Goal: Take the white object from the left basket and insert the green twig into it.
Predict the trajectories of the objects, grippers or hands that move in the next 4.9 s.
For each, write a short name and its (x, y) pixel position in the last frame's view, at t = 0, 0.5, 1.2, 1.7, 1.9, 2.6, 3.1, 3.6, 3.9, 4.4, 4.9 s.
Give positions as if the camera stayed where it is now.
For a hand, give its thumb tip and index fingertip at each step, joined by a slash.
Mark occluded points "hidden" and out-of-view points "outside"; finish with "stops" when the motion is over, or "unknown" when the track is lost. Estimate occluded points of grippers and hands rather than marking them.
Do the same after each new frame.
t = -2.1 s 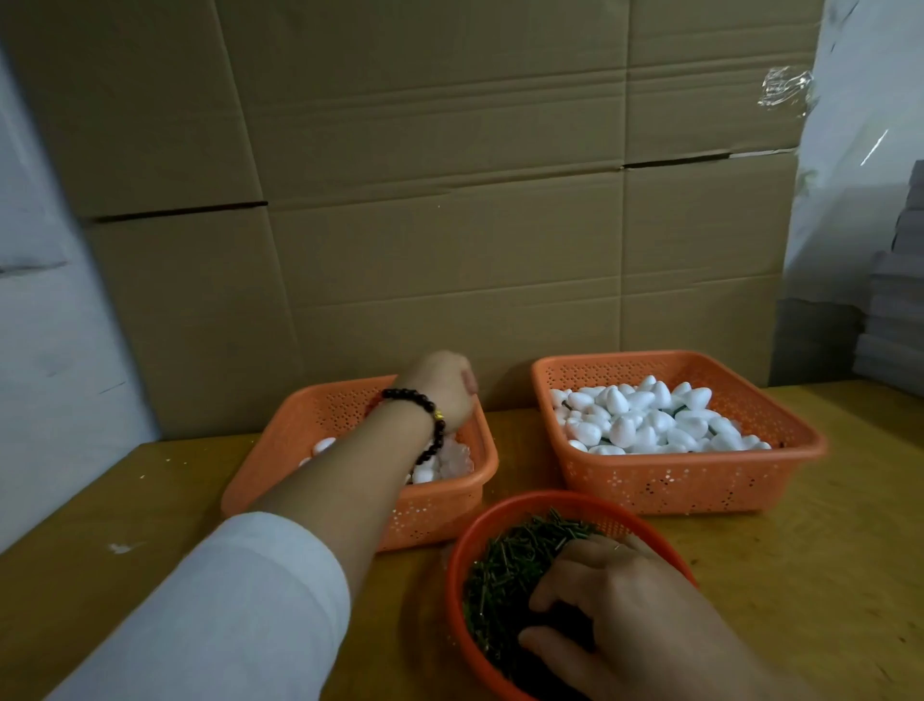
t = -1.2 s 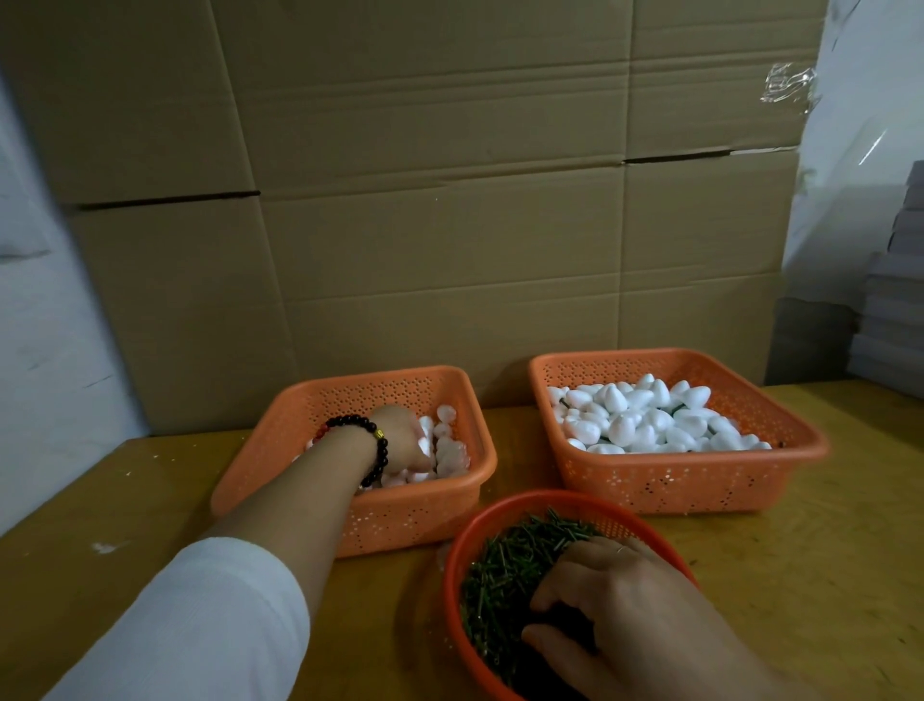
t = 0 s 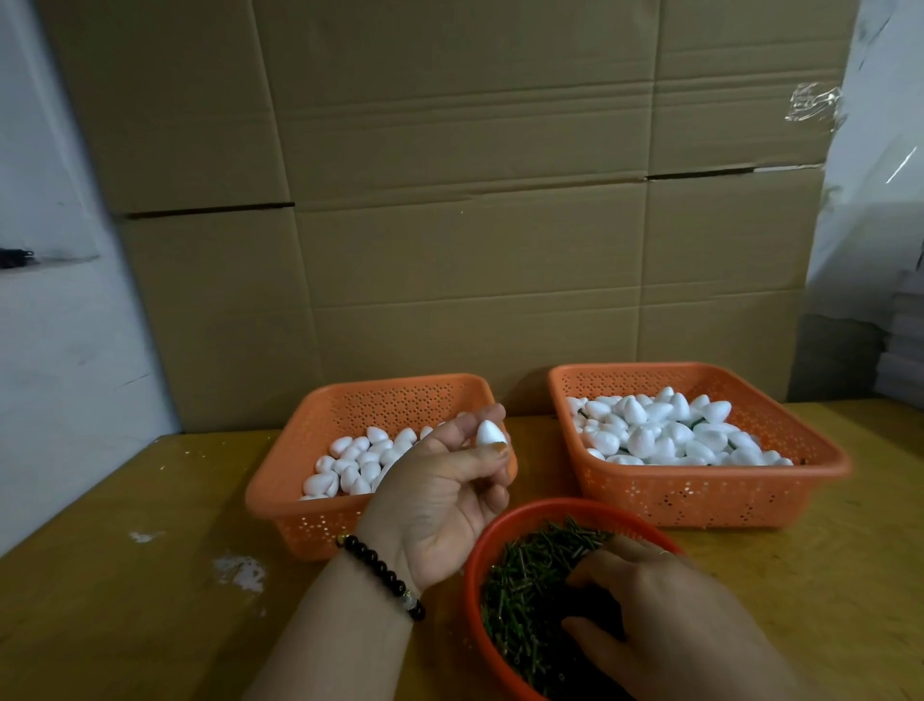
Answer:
white foam bud: (491, 437) (512, 438) (518, 427) (511, 429) (515, 433) (535, 462) (562, 490) (572, 499) stops
left hand: (514, 458)/(514, 411) (522, 453)/(525, 420) (518, 424)/(528, 405) (511, 420)/(523, 398) (517, 425)/(532, 412) (537, 474)/(545, 450) (570, 505)/(571, 473) (578, 512)/(582, 480) (580, 513)/(584, 479) (582, 514)/(587, 479) (586, 513)/(591, 482)
right hand: (545, 615)/(541, 547) (544, 614)/(540, 552) (558, 599)/(543, 560) (558, 580)/(553, 552) (558, 571)/(549, 544) (606, 513)/(607, 504) (611, 518)/(611, 502) (605, 524)/(604, 511) (605, 525)/(601, 515) stops

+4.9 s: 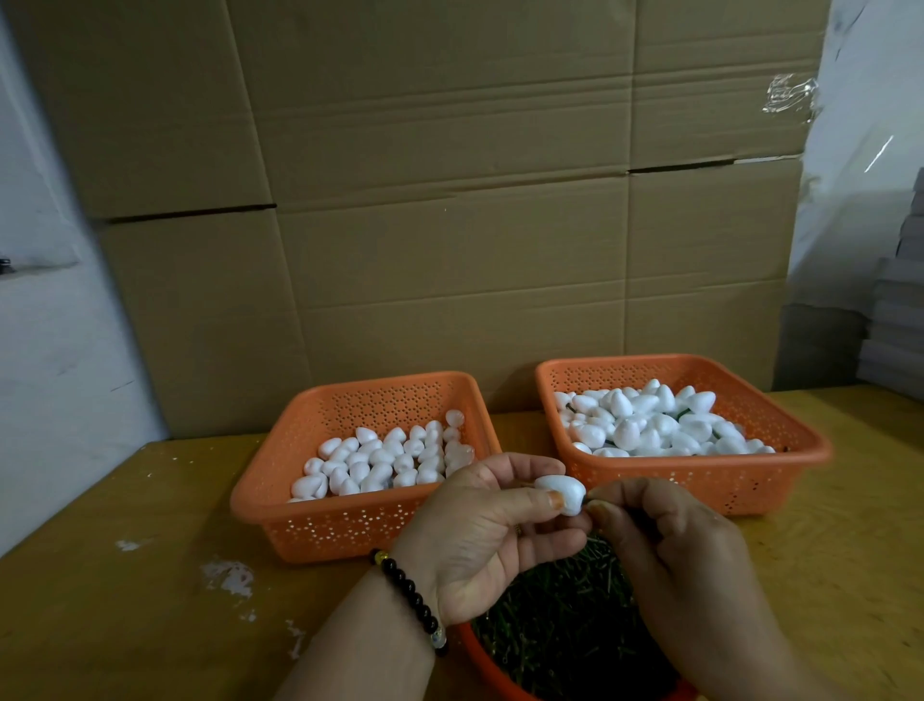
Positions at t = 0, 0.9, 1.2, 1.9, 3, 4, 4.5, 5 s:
white foam bud: (562, 494) (552, 488) (553, 490) (535, 454) (516, 449) hidden hidden hidden
green twig: (586, 500) (577, 503) (579, 503) (552, 488) (539, 459) hidden hidden hidden
left hand: (569, 506)/(574, 475) (558, 503)/(565, 466) (563, 506)/(567, 469) (540, 469)/(541, 435) (525, 433)/(546, 449) (618, 407)/(609, 404) (596, 401)/(602, 411) (408, 484)/(388, 456)
right hand: (590, 519)/(584, 514) (584, 522)/(580, 490) (583, 525)/(577, 510) (567, 550)/(583, 509) (548, 594)/(558, 571) (526, 630)/(505, 559) (530, 636)/(512, 572) (533, 651)/(494, 579)

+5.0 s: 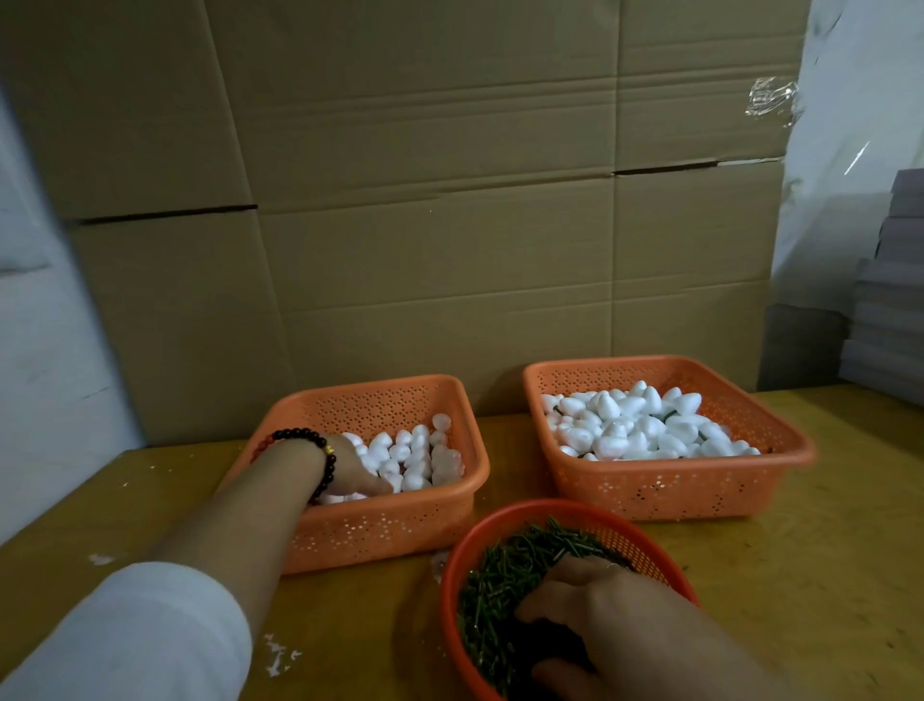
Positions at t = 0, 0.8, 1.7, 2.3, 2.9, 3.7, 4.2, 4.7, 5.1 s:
white foam bud: hidden hidden (415, 424) (461, 455) (472, 451) (498, 449) (491, 445) (480, 443) (505, 474)
green twig: hidden hidden hidden hidden hidden hidden hidden (555, 559) (556, 498)
left hand: (393, 491)/(373, 461) (400, 490)/(397, 469) (437, 434)/(431, 409) (466, 486)/(480, 437) (490, 480)/(471, 433) (488, 460)/(518, 420) (488, 455)/(506, 421) (479, 436)/(503, 439) (507, 470)/(522, 465)
right hand: (518, 663)/(479, 589) (532, 629)/(499, 601) (526, 618)/(500, 598) (576, 594)/(541, 578) (557, 595)/(539, 577) (552, 595)/(533, 577) (550, 596)/(536, 581) (540, 581)/(539, 572) (580, 522)/(570, 486)

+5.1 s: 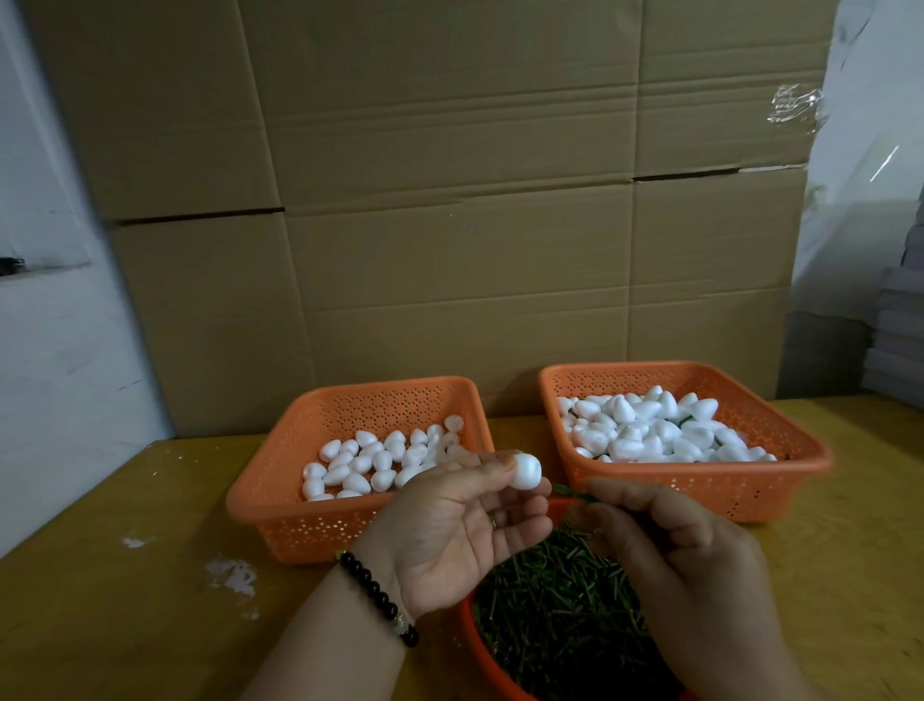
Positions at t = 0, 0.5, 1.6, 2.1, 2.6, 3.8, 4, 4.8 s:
white foam bud: (523, 471) (537, 485) (552, 501) (552, 503) (544, 496) hidden hidden hidden
left hand: (525, 467)/(539, 463) (542, 485)/(558, 479) (563, 508)/(579, 499) (566, 513)/(576, 493) (551, 505)/(565, 481) (597, 410)/(604, 399) (596, 422)/(605, 406) (407, 483)/(406, 476)
right hand: (596, 518)/(586, 484) (591, 520)/(591, 503) (588, 526)/(584, 519) (579, 521)/(580, 521) (589, 507)/(594, 465) (513, 639)/(509, 597) (511, 633)/(508, 597) (528, 647)/(528, 556)

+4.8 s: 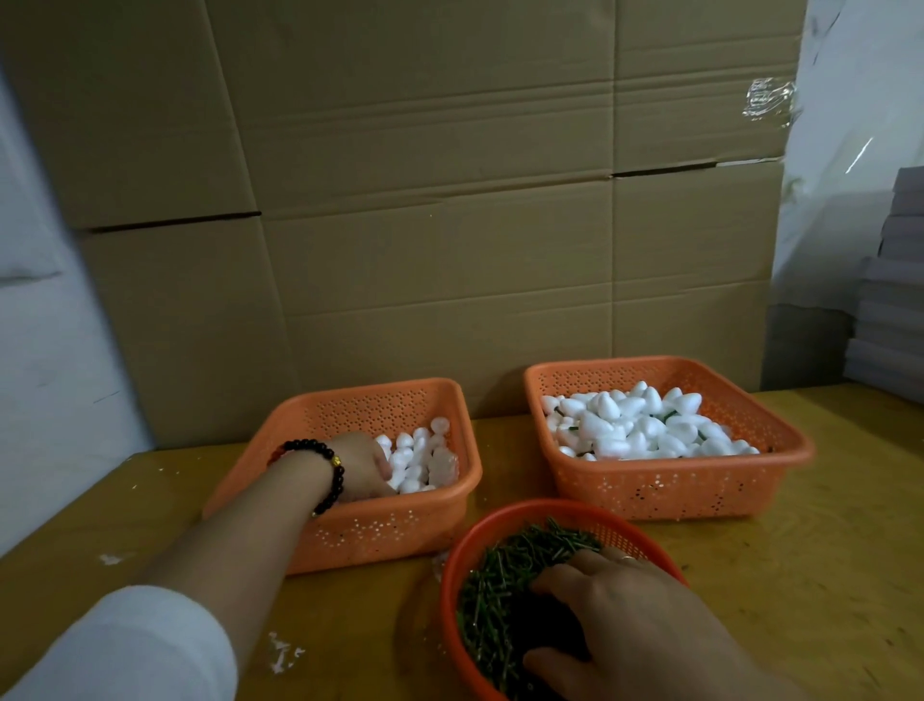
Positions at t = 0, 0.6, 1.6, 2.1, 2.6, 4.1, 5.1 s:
white foam bud: hidden hidden (456, 452) (486, 452) (492, 449) (490, 459) (497, 467)
left hand: (391, 489)/(391, 480) (392, 503)/(405, 501) (476, 489)/(461, 433) (491, 473)/(504, 414) (490, 449)/(491, 428) (490, 457)/(516, 431) (498, 442)/(521, 462)
right hand: (511, 652)/(512, 558) (513, 643)/(509, 551) (524, 616)/(516, 587) (528, 621)/(525, 600) (527, 620)/(526, 605) (529, 608)/(511, 581) (563, 531)/(568, 523)

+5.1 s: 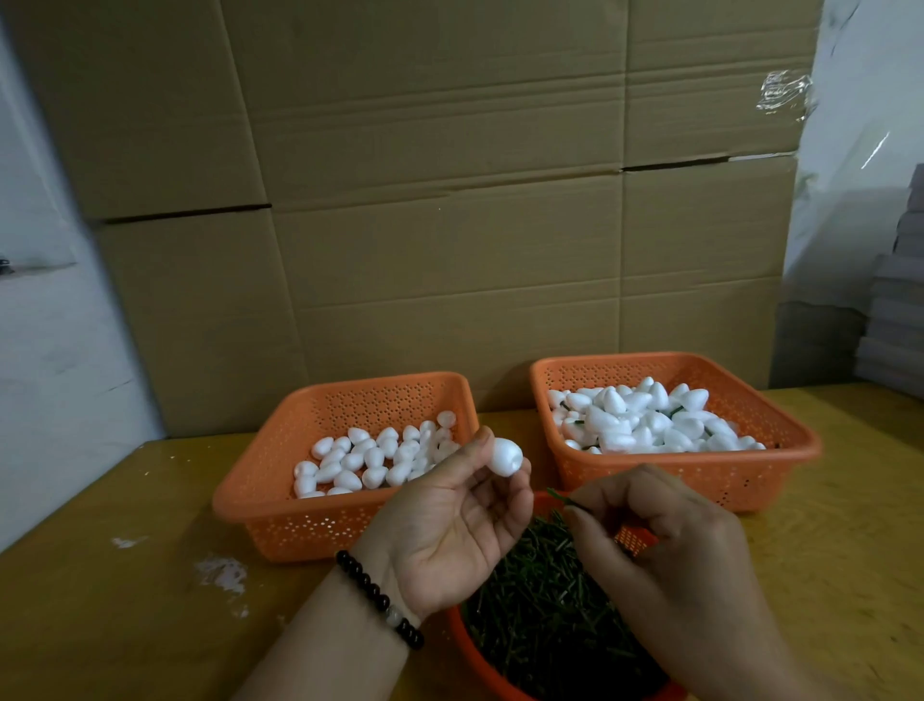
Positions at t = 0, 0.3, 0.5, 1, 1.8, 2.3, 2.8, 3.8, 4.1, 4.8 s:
white foam bud: (502, 457) (534, 478) (533, 479) (548, 489) (551, 490) (553, 491) (553, 491) hidden hidden hidden
left hand: (504, 432)/(527, 452) (535, 456)/(554, 475) (536, 459)/(556, 478) (552, 467)/(569, 488) (557, 472)/(571, 490) (558, 473)/(576, 492) (555, 470)/(570, 486) (625, 426)/(616, 424) (563, 403)/(565, 424) (388, 484)/(398, 469)
right hand: (567, 521)/(572, 513) (566, 513)/(576, 505) (565, 519)/(575, 508) (570, 528)/(573, 515) (567, 522)/(574, 505) (573, 515)/(572, 510) (567, 522)/(573, 503) (543, 597)/(576, 593) (526, 607)/(545, 586) (522, 643)/(499, 570)

